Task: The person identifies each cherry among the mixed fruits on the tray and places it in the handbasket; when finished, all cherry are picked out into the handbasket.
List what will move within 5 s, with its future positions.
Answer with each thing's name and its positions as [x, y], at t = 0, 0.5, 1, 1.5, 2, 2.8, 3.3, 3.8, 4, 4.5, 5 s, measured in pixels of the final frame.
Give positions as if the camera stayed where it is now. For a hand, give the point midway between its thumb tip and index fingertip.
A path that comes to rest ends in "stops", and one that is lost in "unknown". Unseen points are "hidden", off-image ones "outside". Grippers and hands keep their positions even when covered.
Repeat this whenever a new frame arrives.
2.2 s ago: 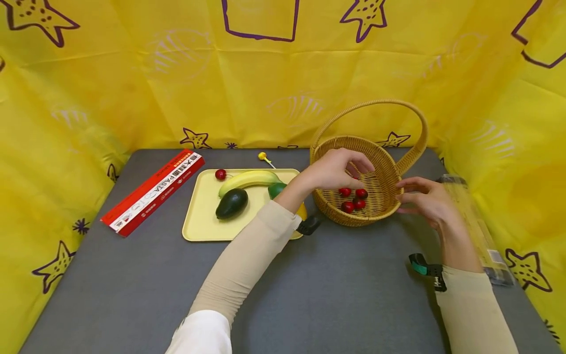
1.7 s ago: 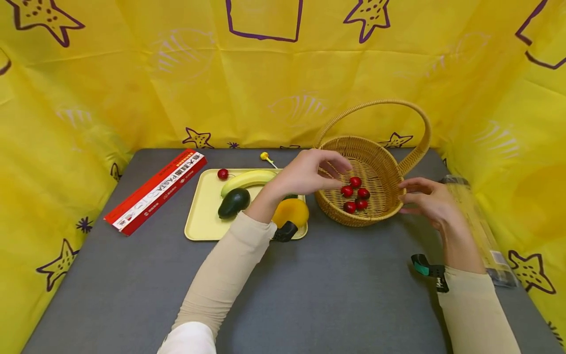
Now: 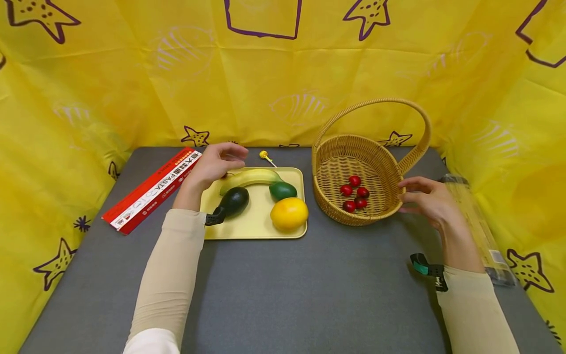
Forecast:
red cherry: hidden hidden hidden [217, 171] [219, 172] [220, 171] [226, 165] [240, 162] [247, 162] [269, 162] [296, 169]
left hand: [242, 158] [225, 164] [220, 167] [218, 171] [216, 172] [215, 170] [221, 164] [237, 161] [243, 161] [265, 162] [293, 168]

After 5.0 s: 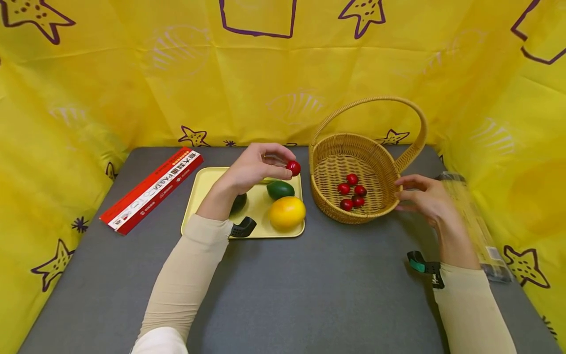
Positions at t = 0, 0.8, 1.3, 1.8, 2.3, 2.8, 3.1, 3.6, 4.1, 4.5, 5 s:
red cherry: [293, 168] [341, 170] [358, 166] [366, 163] [369, 168] [369, 176] [366, 179] [363, 182] stops
left hand: [290, 167] [339, 170] [356, 166] [365, 163] [367, 167] [368, 174] [366, 177] [363, 180] [363, 179] [361, 172] [363, 167]

